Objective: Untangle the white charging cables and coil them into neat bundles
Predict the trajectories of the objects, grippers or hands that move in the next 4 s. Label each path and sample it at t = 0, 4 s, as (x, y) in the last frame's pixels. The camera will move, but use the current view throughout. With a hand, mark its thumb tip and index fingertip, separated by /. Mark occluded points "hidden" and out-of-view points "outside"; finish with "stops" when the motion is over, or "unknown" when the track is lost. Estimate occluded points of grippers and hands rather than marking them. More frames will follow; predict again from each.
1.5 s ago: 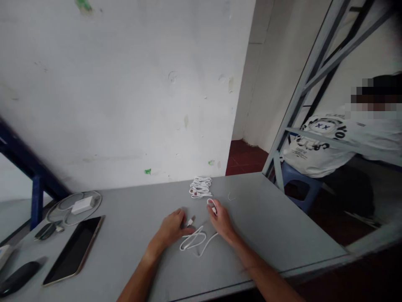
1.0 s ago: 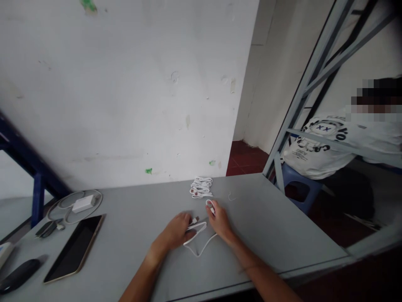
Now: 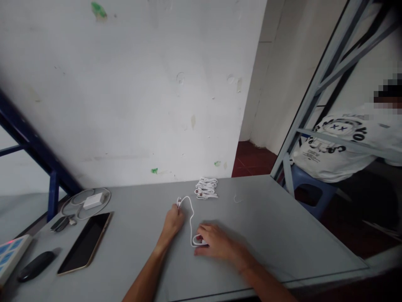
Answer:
white charging cable: (191, 222) (204, 219)
left hand: (179, 208)/(181, 211) (212, 225)/(210, 221)
right hand: (195, 251)/(197, 242) (207, 207)/(205, 211)

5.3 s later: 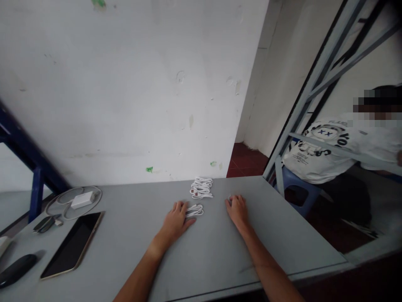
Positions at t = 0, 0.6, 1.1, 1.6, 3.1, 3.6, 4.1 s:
small white twist tie: (229, 198) (219, 198) hidden hidden hidden hidden hidden
left hand: (194, 218)/(191, 205) (190, 218)/(189, 213) (190, 217)/(195, 215) (189, 215)/(194, 211) (195, 207)/(192, 210) (194, 209)/(192, 211) (191, 203)/(189, 204)
right hand: (227, 202)/(229, 201) (223, 206)/(219, 206) (199, 213)/(199, 215) (203, 216)/(204, 220) (196, 212)/(194, 208) (191, 217)/(193, 218) (193, 207)/(197, 212)

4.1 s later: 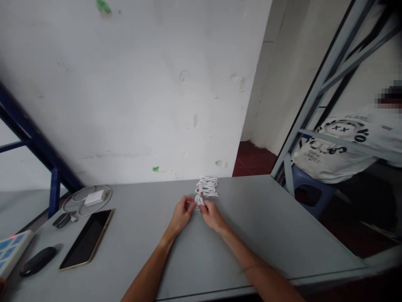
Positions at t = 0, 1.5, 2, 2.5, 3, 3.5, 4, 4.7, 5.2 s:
left hand: (197, 202)/(194, 203) (201, 205)/(197, 212) (198, 208)/(200, 212) (198, 206)/(196, 212) (198, 208)/(200, 213) (196, 207)/(197, 211) (198, 208)/(198, 212) (200, 210)/(201, 214) (200, 207)/(198, 213)
right hand: (199, 206)/(202, 211) (199, 205)/(197, 204) (205, 199)/(203, 204) (199, 210)/(199, 202) (201, 205)/(201, 204) (200, 209)/(198, 203) (197, 212)/(198, 200) (202, 208)/(202, 207) (200, 208)/(200, 205)

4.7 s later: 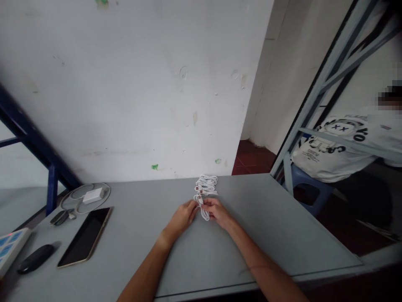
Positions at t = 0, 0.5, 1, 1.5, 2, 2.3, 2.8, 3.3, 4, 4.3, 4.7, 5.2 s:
white charging cable: (202, 207) (200, 204) (195, 200) (200, 209) (197, 207) (202, 208) stops
left hand: (199, 209)/(200, 212) (199, 205)/(197, 211) (200, 204)/(198, 214) (200, 209)/(199, 209) (200, 207)/(200, 208) (197, 219)/(192, 203) (190, 231)/(183, 209) stops

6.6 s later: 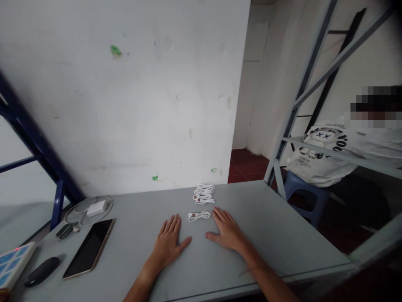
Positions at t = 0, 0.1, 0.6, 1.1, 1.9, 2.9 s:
white charging cable: (199, 216) (199, 216) (199, 216) (199, 216) (198, 204) (195, 213)

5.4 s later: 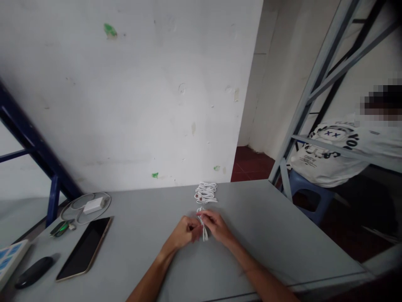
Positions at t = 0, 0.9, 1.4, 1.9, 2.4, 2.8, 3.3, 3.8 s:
small white twist tie: hidden hidden hidden hidden hidden (183, 210) (176, 205) (176, 205)
left hand: (204, 227)/(199, 239) (200, 223)/(194, 234) (197, 223)/(200, 225) (197, 226)/(198, 229) (205, 225)/(200, 235) (183, 206)/(182, 215) (199, 220)/(195, 227) (198, 216)/(196, 215)
right hand: (203, 216)/(198, 217) (201, 226)/(204, 232) (201, 221)/(208, 230) (203, 229)/(205, 231) (204, 227)/(202, 228) (209, 228)/(205, 227) (212, 207)/(212, 198) (210, 208)/(212, 213)

